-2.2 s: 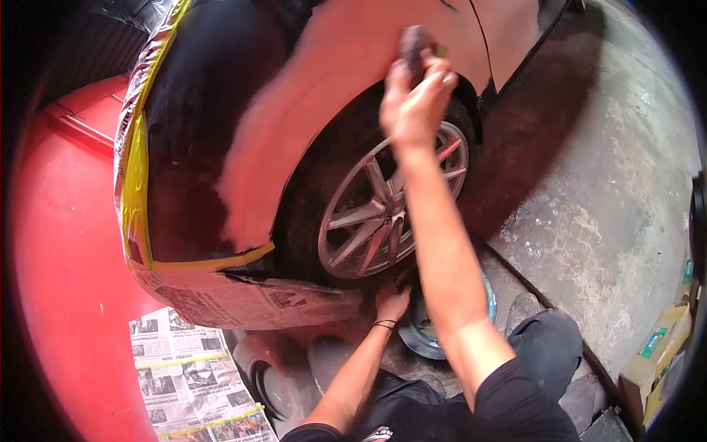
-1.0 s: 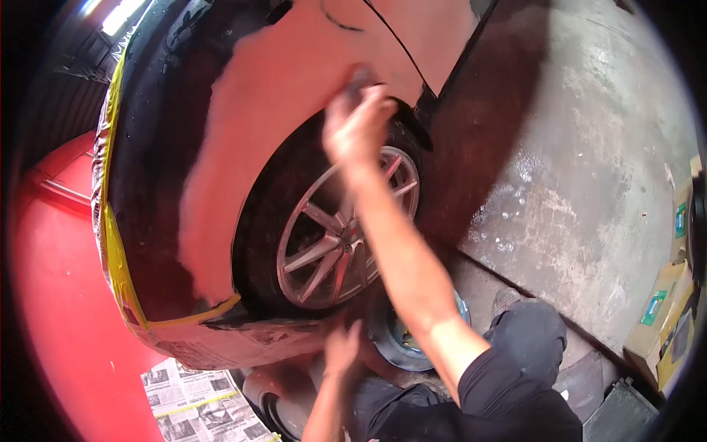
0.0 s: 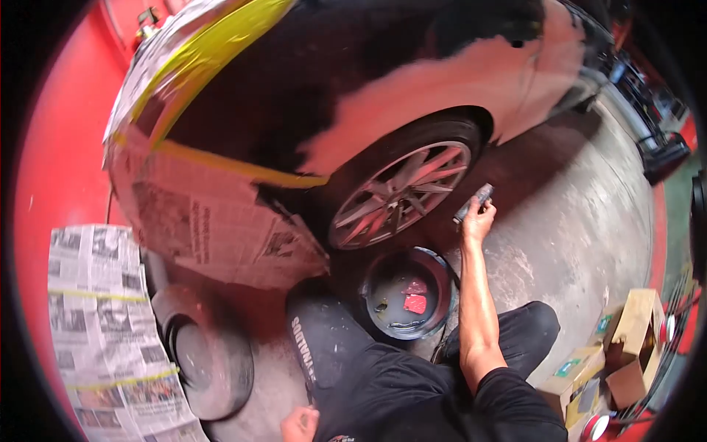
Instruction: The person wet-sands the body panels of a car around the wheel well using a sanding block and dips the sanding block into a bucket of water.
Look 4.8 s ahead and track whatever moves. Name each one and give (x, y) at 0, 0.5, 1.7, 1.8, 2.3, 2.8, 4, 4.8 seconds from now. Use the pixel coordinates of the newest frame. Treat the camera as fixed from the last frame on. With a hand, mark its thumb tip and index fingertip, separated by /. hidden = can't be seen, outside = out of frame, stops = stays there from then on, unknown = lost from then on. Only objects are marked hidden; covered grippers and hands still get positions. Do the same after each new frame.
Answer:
sanding block wrapped in sandpaper: (473, 203) (472, 212) (476, 221) (476, 222) (473, 223) (469, 225) (471, 219) (500, 120)
left hand: (309, 414)/(311, 408) outside (424, 437)/outside (426, 441)/outside (489, 440)/outside outside outside (444, 203)/(457, 173)
right hand: (474, 197)/(484, 201) (473, 206)/(482, 208) (476, 218)/(477, 224) (476, 214)/(475, 219) (472, 213)/(469, 218) (469, 220)/(478, 218) (470, 219)/(480, 209) (501, 116)/(518, 121)

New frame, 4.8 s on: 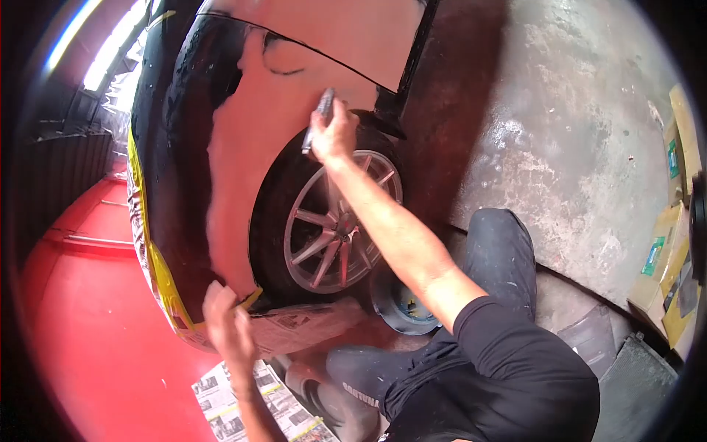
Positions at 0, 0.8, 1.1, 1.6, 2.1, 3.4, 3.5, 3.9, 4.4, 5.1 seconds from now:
sanding block wrapped in sandpaper: (319, 118) (352, 85) (350, 84) (367, 96) (351, 105) (367, 106) (368, 105) (366, 108) (374, 92) (369, 102)
left hand: (241, 311)/(233, 294) (195, 183)/(181, 154) (195, 181)/(182, 152) unknown
right hand: (314, 116)/(337, 92) (347, 84)/(359, 69) (345, 85)/(355, 63) (359, 92)/(377, 88) (343, 106)/(368, 91) (359, 104)/(379, 101) (358, 104)/(377, 102) (358, 110)/(374, 103) (369, 88)/(380, 87) (355, 100)/(375, 100)

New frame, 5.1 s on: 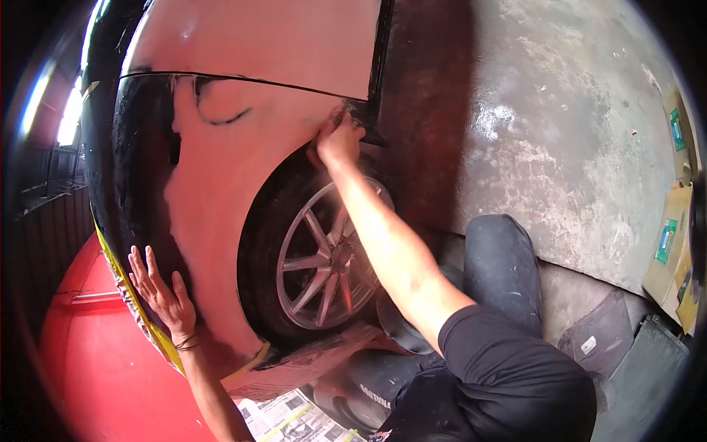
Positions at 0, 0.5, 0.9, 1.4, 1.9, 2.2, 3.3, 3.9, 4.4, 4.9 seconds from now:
sanding block wrapped in sandpaper: (336, 123) (331, 130) (336, 131) (334, 129) (324, 135) (293, 149) (302, 126) (320, 109) (299, 121) (272, 115)
right hand: (319, 125)/(343, 118) (322, 132)/(346, 120) (325, 133)/(347, 119) (322, 129)/(346, 116) (320, 132)/(344, 123) (285, 158)/(315, 133) (294, 133)/(303, 104) (305, 111)/(325, 94) (293, 127)/(303, 96) (267, 131)/(275, 102)

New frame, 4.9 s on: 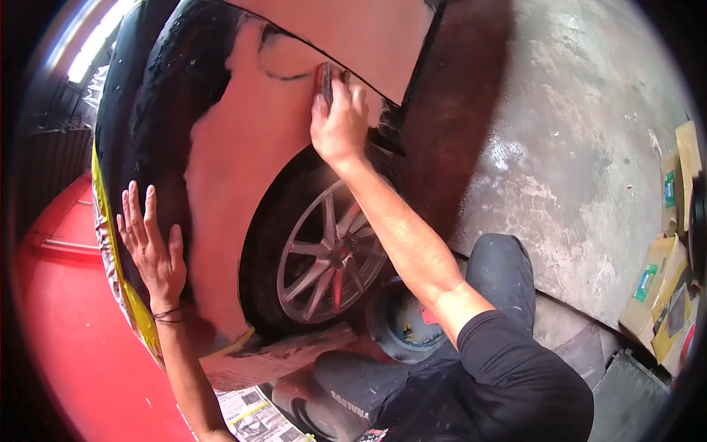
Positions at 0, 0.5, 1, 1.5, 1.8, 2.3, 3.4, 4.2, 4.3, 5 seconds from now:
sanding block wrapped in sandpaper: (329, 88) (368, 104) (335, 109) (299, 116) (295, 116) (294, 134) (212, 194) (213, 222) (265, 161) (375, 116)
right hand: (320, 102)/(335, 77) (363, 97)/(378, 82) (326, 116)/(341, 90) (294, 134)/(302, 103) (289, 135)/(297, 101) (284, 157)/(300, 127) (229, 219)/(212, 194) (217, 247)/(212, 217) (263, 180)/(275, 152) (367, 106)/(380, 119)

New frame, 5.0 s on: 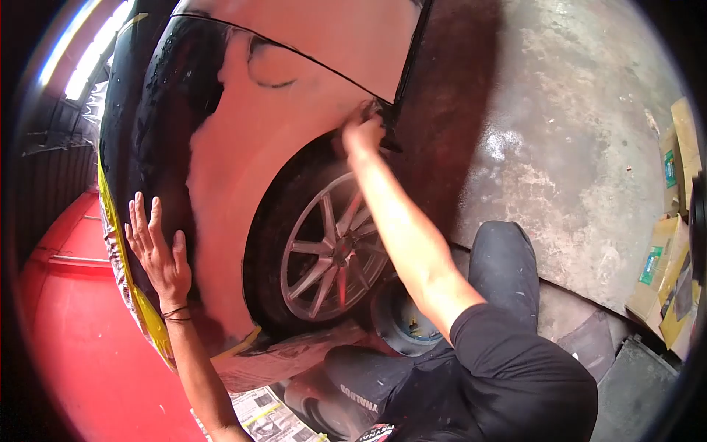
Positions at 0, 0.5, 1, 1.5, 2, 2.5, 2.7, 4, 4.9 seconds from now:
sanding block wrapped in sandpaper: (367, 115) (371, 114) (386, 121) (390, 308) (363, 325) (353, 321) (356, 345) (355, 327) (290, 131)
left hand: (176, 230)/(155, 196) (176, 226)/(156, 193) (166, 236)/(149, 203) (376, 311)/(385, 293) (360, 320)/(350, 305) (355, 322)/(343, 309) (358, 343)/(345, 331) (351, 321)/(337, 301) (176, 283)/(160, 272)
right hand: (357, 106)/(372, 118) (365, 101)/(369, 109) (384, 96)/(386, 101) (394, 300)/(389, 298) (429, 286)/(425, 291) (196, 260)/(206, 265) (225, 147)/(228, 115) (425, 302)/(433, 297) (292, 136)/(271, 114)

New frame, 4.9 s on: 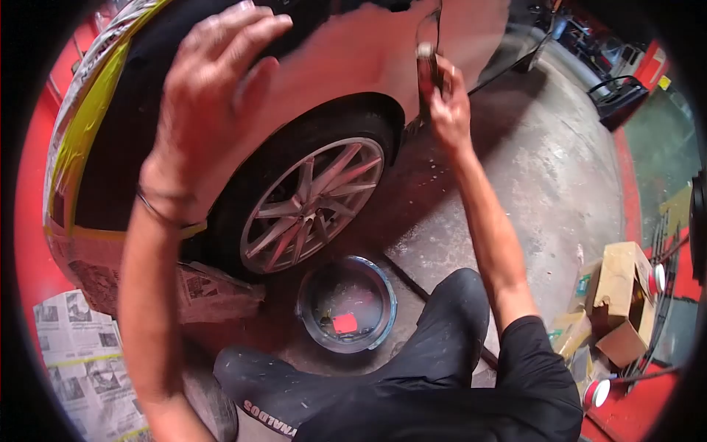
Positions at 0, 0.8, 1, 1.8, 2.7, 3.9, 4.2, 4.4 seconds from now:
sanding block wrapped in sandpaper: (429, 80) (424, 79) (398, 48) (403, 28) (396, 47) (328, 47) (391, 59) (356, 52)
left hand: (256, 56)/(285, 20) (272, 56)/(288, 18) (274, 54)/(289, 18) unknown
right hand: (426, 83)/(433, 60) (414, 88)/(417, 80) (404, 66)/(403, 59) (404, 46)/(407, 33) (399, 57)/(398, 49) (319, 81)/(327, 39) (372, 60)/(389, 56) (337, 69)/(361, 50)

